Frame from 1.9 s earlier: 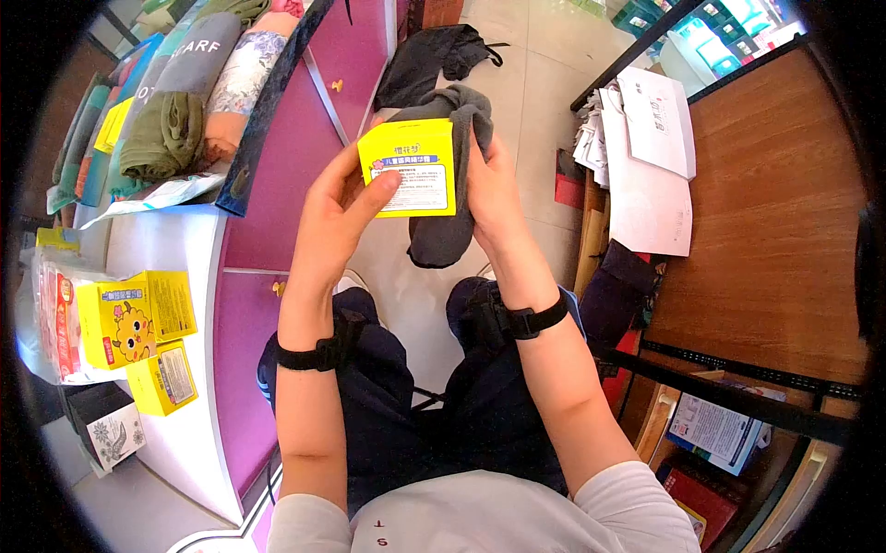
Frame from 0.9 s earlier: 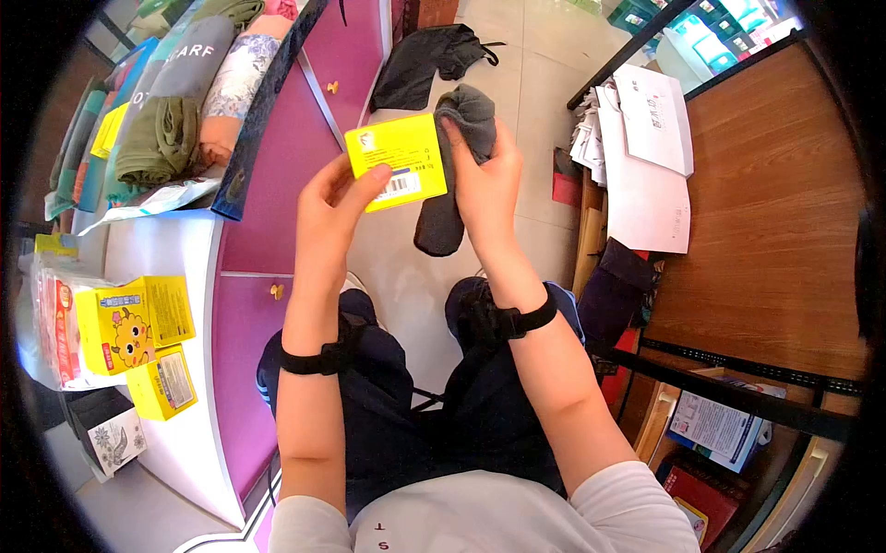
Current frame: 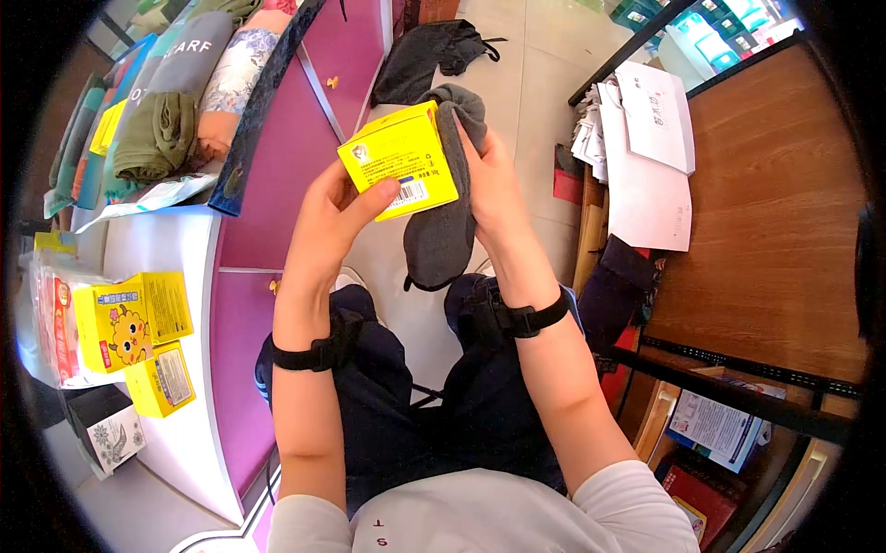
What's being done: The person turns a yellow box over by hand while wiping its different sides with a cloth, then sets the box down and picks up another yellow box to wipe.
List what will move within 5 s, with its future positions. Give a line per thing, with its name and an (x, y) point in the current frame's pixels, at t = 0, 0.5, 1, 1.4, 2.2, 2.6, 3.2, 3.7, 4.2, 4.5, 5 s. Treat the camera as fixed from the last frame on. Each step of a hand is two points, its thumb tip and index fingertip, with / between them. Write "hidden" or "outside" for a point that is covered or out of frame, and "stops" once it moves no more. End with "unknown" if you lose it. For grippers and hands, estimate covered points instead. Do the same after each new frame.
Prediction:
yellow cartoon box: (399, 160) (370, 138) (381, 151) (401, 153) (375, 156) (404, 156) (364, 142) (376, 151) (376, 157) (375, 137) (374, 139)
dark grey cloth: (453, 187) (480, 118) (430, 137) (476, 126) (440, 139) (461, 132) (428, 145) (454, 139) (487, 123) (430, 163) (443, 146)
left hand: (394, 179)/(384, 148) (321, 135)/(364, 123) (356, 147)/(394, 144) (349, 141)/(401, 134) (338, 157)/(362, 146) (344, 141)/(388, 146) (330, 152)/(392, 138) (343, 153)/(412, 144) (320, 138)/(361, 120) (355, 146)/(360, 128) (386, 166)/(332, 131)
right hand: (448, 115)/(432, 112) (486, 104)/(488, 93) (407, 140)/(437, 110) (494, 95)/(501, 84) (419, 148)/(424, 104) (442, 124)/(450, 97) (402, 185)/(413, 112) (432, 121)/(442, 97) (527, 95)/(496, 96) (400, 156)/(411, 118) (403, 150)/(425, 116)

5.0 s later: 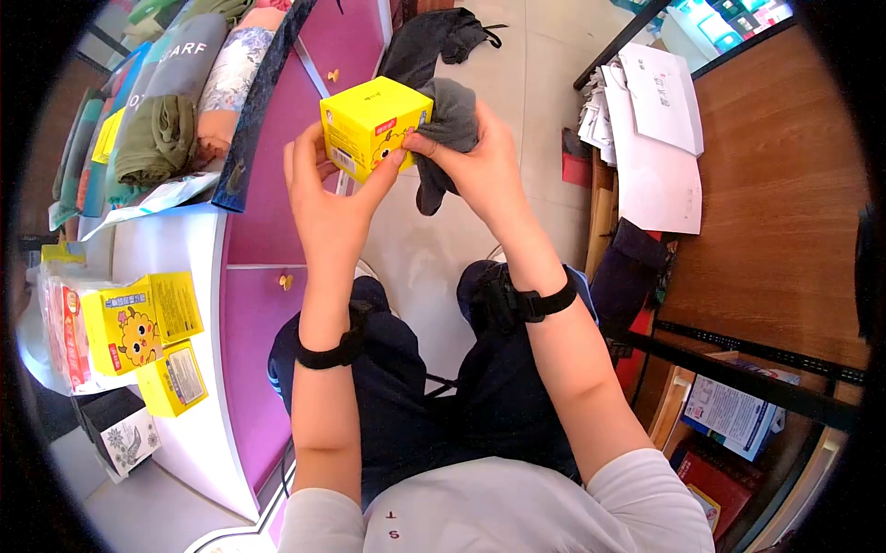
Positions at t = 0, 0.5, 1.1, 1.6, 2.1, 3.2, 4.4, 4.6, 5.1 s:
yellow cartoon box: (375, 127) (376, 140) (348, 140) (368, 152) (385, 155) (376, 146) (398, 142) (402, 135) (371, 132)
dark grey cloth: (446, 131) (455, 113) (453, 148) (403, 144) (445, 142) (469, 145) (449, 131) (462, 109) (453, 111)
left hand: (389, 153)/(332, 122) (373, 173)/(344, 115) (357, 168)/(312, 120) (372, 179)/(346, 118) (408, 188)/(368, 111) (397, 179)/(354, 117) (400, 180)/(357, 102) (401, 177)/(364, 94) (387, 160)/(321, 109)
right hand: (405, 137)/(427, 102) (492, 87)/(450, 86) (468, 130)/(483, 103) (408, 143)/(423, 91) (431, 113)/(440, 89) (434, 122)/(433, 89) (444, 92)/(425, 106) (434, 105)/(435, 99) (428, 112)/(445, 86)

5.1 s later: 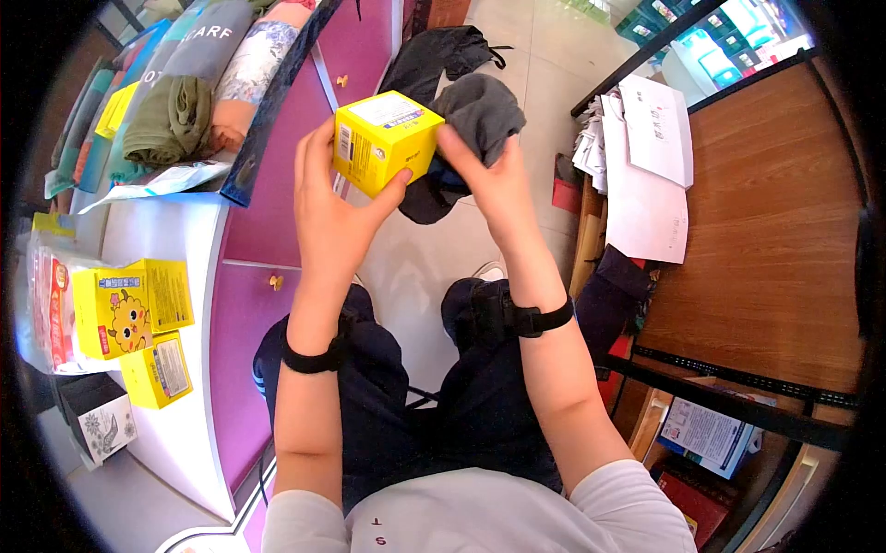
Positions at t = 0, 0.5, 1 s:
yellow cartoon box: (388, 142) (393, 166) (429, 148)
dark grey cloth: (467, 131) (435, 148) (468, 209)
left hand: (400, 171)/(341, 113) (399, 192)/(381, 127) (421, 188)/(384, 117)
right hand: (444, 129)/(460, 105) (442, 143)/(446, 116) (465, 132)/(470, 116)

